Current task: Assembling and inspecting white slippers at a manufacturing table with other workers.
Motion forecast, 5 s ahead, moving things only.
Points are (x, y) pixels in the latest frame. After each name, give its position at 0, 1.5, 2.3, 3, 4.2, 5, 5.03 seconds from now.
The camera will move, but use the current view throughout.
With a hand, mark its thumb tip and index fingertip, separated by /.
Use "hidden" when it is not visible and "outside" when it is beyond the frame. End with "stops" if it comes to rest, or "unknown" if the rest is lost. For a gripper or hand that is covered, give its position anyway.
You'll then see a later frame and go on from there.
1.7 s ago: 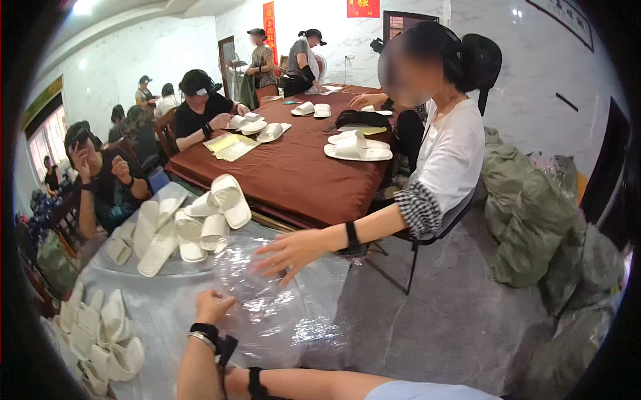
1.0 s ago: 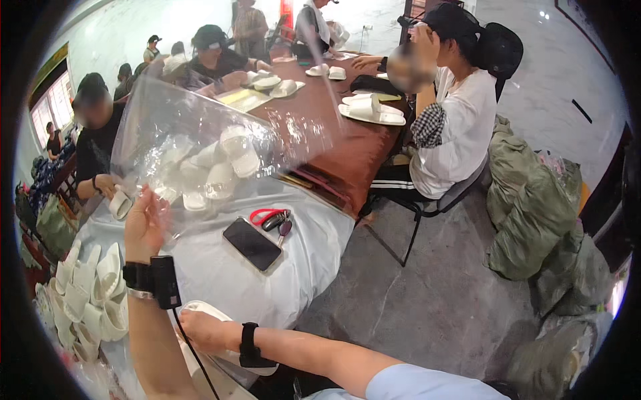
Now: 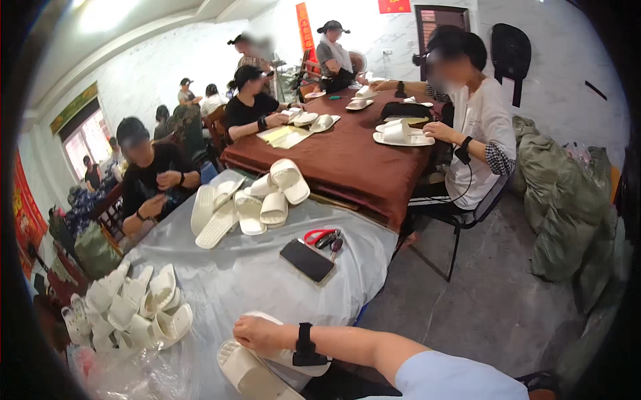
right hand: (239, 341)/(242, 341) (237, 335)/(239, 334) (234, 335)/(239, 335) (235, 352)/(236, 350) (227, 348)/(230, 346) stops

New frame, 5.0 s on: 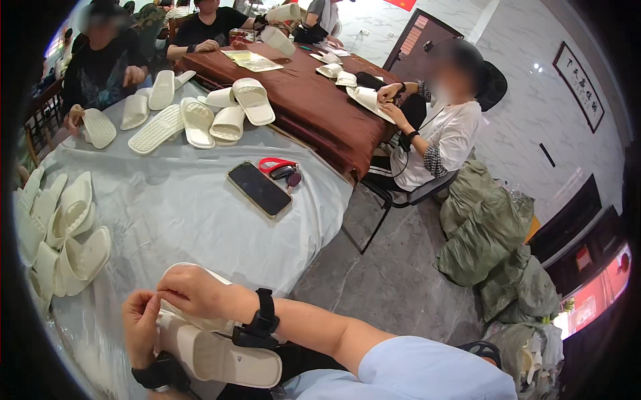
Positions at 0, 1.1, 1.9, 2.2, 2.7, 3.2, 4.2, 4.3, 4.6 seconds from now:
left hand: (156, 296)/(158, 298) (162, 303)/(163, 302) (163, 304)/(162, 302) (161, 300)/(161, 299) (157, 297)/(159, 306) (156, 297)/(159, 303) (166, 294)/(168, 294) stops
right hand: (164, 297)/(165, 292) (168, 298)/(170, 294) (168, 303)/(172, 298) (168, 300)/(173, 297) (167, 298)/(171, 292) (169, 296)/(168, 292) (177, 292)/(177, 291) stops

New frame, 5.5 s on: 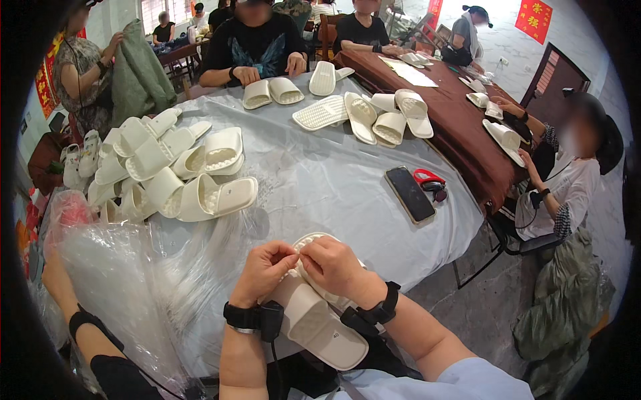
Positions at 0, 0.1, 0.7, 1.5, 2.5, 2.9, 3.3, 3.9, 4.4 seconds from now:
left hand: (295, 257)/(297, 256) (294, 258)/(296, 257) (282, 260)/(282, 262) (283, 267)/(280, 266) (287, 266)/(283, 264) stops
right hand: (304, 258)/(305, 255) (303, 260)/(303, 256) (292, 262)/(297, 260) stops

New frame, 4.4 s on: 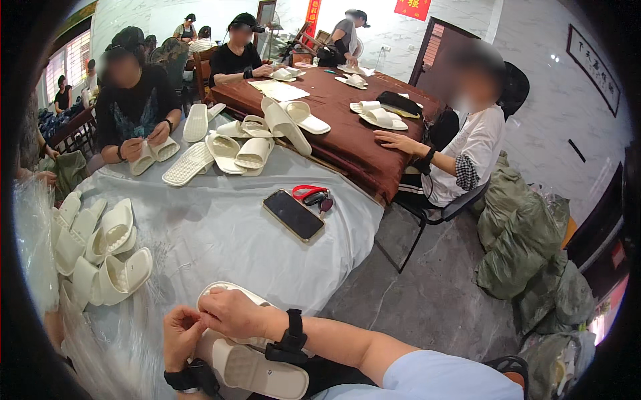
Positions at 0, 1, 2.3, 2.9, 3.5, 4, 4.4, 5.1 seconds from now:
white slipper, size 40: (245, 366) (245, 366) (245, 366) (254, 367) (207, 318) (78, 248) (92, 257) (92, 257)
white slipper, size 38: (250, 318) (250, 318) (255, 317) (265, 315) (191, 247) (68, 231) stops
left hand: (205, 320)/(201, 318) (201, 313)/(202, 311) (193, 312)/(189, 301) (232, 324)/(216, 300) (131, 270)/(135, 257) (89, 276)/(89, 270) (160, 291)/(166, 285) (178, 307)/(182, 303)
right hand: (205, 317)/(208, 312) (210, 310)/(208, 307) (253, 300)/(250, 291) (274, 303)/(260, 292) (283, 282)/(281, 276) (271, 292)/(274, 284) (251, 179)/(256, 173) (237, 169)/(238, 165)

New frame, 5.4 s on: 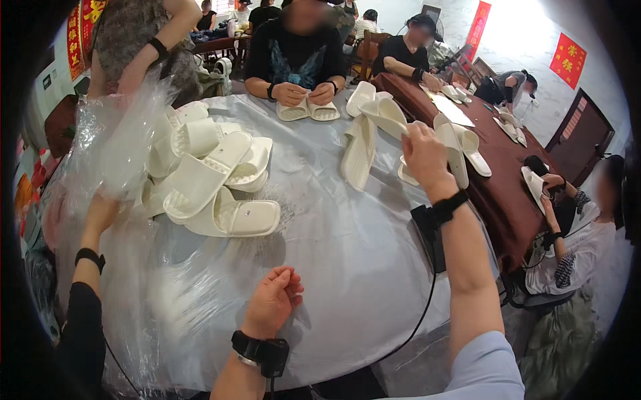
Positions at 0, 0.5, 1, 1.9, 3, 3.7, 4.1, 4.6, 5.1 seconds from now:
white slipper with textured sole: (359, 152) (292, 219) (302, 293) (300, 314) stops
white slipper: (389, 118) (437, 136) (387, 286) (361, 294) (363, 301) stops
left hand: (284, 273)/(289, 271) (319, 288)/(290, 247) (296, 306)/(286, 285) (318, 326)/(310, 312) (334, 304)/(334, 302) (338, 301)/(337, 301) (338, 302)/(338, 298) (333, 306)/(332, 295) (335, 306)/(331, 301)
right hand: (407, 139)/(411, 135) (509, 202)/(521, 185) (401, 319)/(394, 306) (363, 355)/(358, 339) (344, 312)/(343, 309) (345, 309)/(346, 306) stops

